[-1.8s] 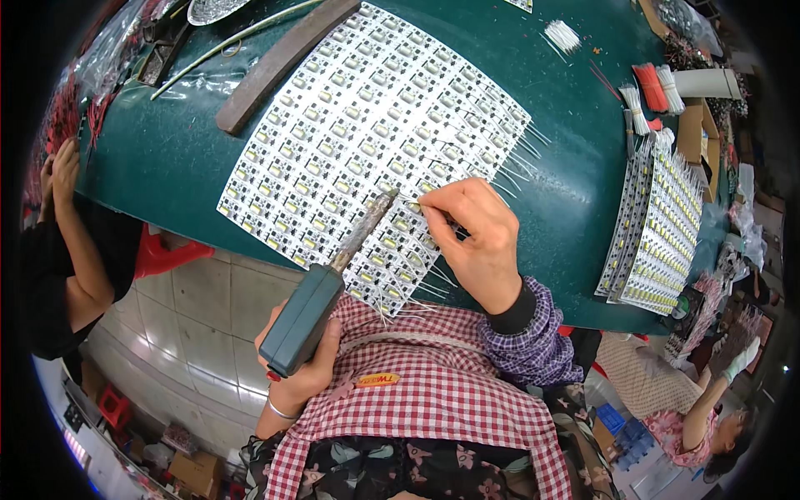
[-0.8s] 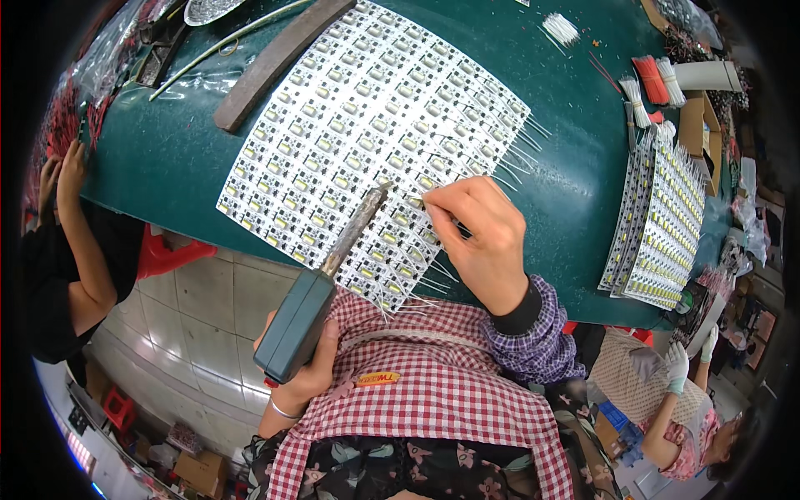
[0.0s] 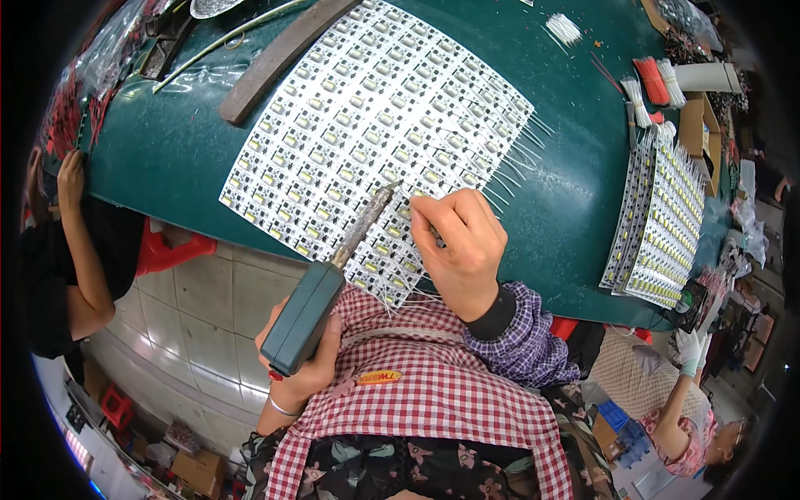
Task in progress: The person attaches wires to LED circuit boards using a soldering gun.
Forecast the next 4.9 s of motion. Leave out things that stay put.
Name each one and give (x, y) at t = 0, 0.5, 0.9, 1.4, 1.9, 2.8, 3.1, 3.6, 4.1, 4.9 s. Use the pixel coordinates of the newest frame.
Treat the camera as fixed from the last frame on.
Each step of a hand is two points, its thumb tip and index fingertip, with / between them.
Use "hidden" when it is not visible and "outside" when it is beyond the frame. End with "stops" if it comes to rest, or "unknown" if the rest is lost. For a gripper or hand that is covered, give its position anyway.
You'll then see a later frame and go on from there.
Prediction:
dark green soldering gun: (320, 286) (319, 286) (322, 284) (318, 288) (315, 288) (321, 296) (319, 302) (322, 296) (312, 306) (311, 305)
small bunch of short white wires: (408, 196) (408, 196) (407, 195) (407, 197) (427, 211) (405, 205) (405, 205) (404, 205) (404, 205) (393, 214)
left hand: (332, 323)/(319, 304) (331, 323)/(317, 306) (333, 324)/(323, 309) (330, 326)/(318, 309) (333, 326)/(318, 310) (333, 332)/(323, 318) (333, 334)/(322, 320) (333, 333)/(322, 319) (331, 337)/(317, 318) (330, 338)/(315, 320)
right hand: (418, 213)/(420, 205) (420, 212)/(422, 204) (419, 212)/(421, 204) (418, 212)/(421, 204) (437, 223)/(441, 216) (422, 214)/(420, 209) (423, 215)/(421, 210) (423, 215)/(421, 210) (425, 213)/(420, 209) (408, 223)/(408, 218)

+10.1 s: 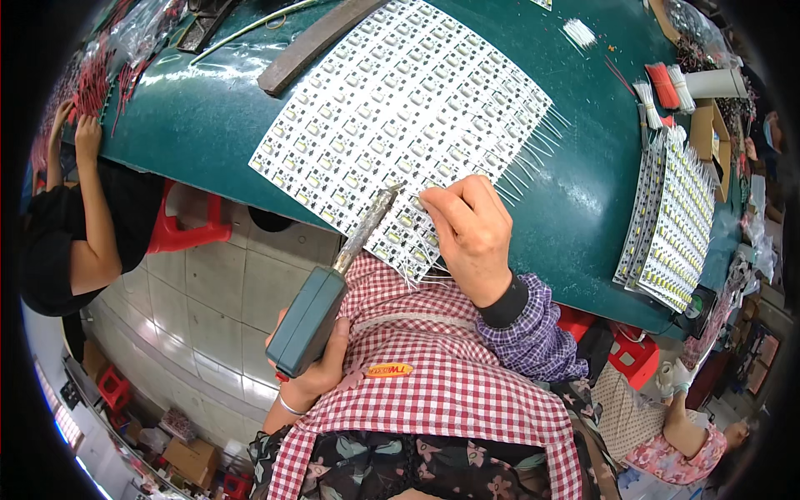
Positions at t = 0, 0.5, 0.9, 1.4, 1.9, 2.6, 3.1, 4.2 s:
dark green soldering gun: (322, 289) (324, 286) (331, 283) (314, 295) (302, 286) (43, 333) hidden (310, 282)
small bunch of short white wires: hidden hidden hidden hidden hidden hidden (560, 39) (418, 212)
left hand: (341, 326)/(327, 311) (340, 322)/(328, 306) (345, 323)/(334, 307) (335, 330)/(323, 315) (329, 322)/(319, 299) (88, 350)/(56, 329) unknown
right hand: (434, 203)/(432, 199) (421, 212)/(423, 206) (421, 211)/(422, 208) (420, 211)/(422, 210) (396, 267)/(386, 243) (509, 188)/(520, 156) (559, 45)/(568, 43) (431, 222)/(433, 217)

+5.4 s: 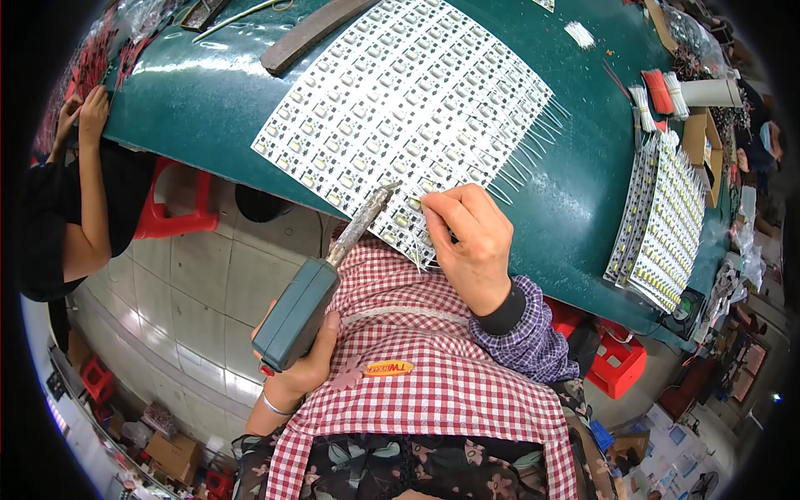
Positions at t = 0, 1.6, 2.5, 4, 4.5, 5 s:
small bunch of short white wires: (416, 197) (404, 202) (406, 203) hidden (400, 210) (403, 208)
left hand: (330, 320)/(317, 301) (332, 325)/(322, 311) (331, 323)/(318, 307) (327, 331)/(315, 316) (334, 328)/(324, 316) (329, 330)/(318, 313)

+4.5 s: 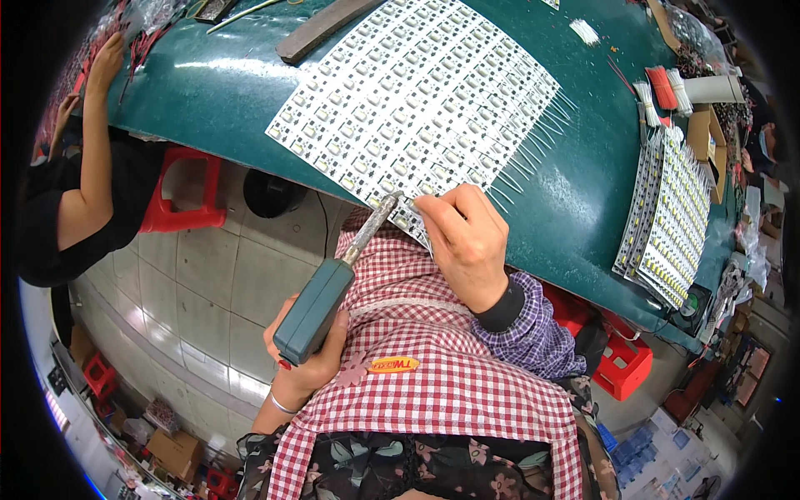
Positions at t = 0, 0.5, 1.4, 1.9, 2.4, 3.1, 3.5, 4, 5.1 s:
dark green soldering gun: (329, 280) (316, 285) (325, 281) (330, 278) (322, 283) (314, 286) (323, 287) (323, 290) (318, 292)
small bunch of short white wires: (410, 199) (413, 197) (406, 204) (406, 205) (407, 204) (404, 208) (402, 206) (401, 206) (402, 219)
right hand: (428, 212)/(426, 202) (430, 211)/(427, 203) (417, 217)/(418, 213) (417, 218)/(417, 213) (418, 217)/(421, 217) (416, 217)/(420, 213) (412, 214)/(417, 210) (413, 213)/(418, 211) (412, 229)/(415, 231)

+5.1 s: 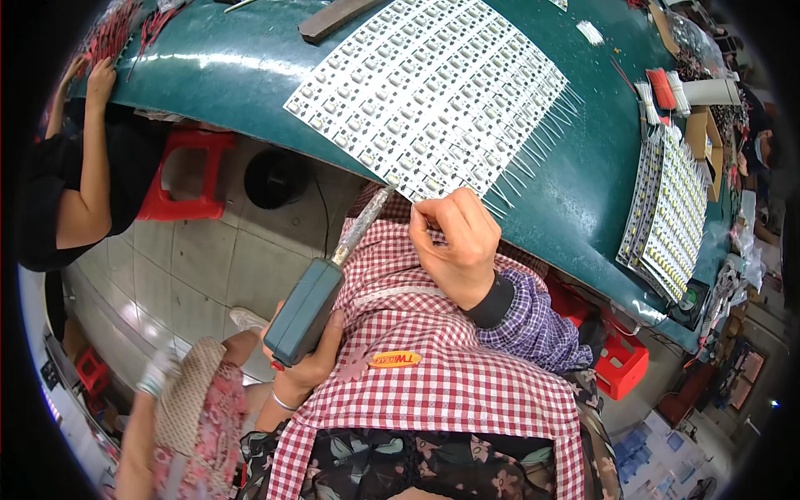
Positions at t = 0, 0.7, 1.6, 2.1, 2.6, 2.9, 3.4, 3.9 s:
dark green soldering gun: (320, 280) (329, 277) (303, 249) (285, 147) (292, 96) (331, 32) (401, 42) (423, 77)
small bunch of short white wires: hidden hidden hidden hidden (581, 41) (588, 37) (507, 48) (507, 49)
left hand: (337, 315)/(323, 300) (339, 316)/(328, 301) (330, 291)/(311, 265) (329, 197)/(298, 155) (328, 141)/(288, 107) (363, 67)/(340, 65) (423, 83)/(392, 55) (432, 119)/(420, 91)
right hand: (422, 214)/(426, 214) (423, 213)/(428, 218) (409, 233)/(413, 177) (595, 74)/(600, 66) (581, 46)/(583, 47) (588, 41)/(590, 41) (526, 62)/(523, 47) (531, 69)/(525, 50)

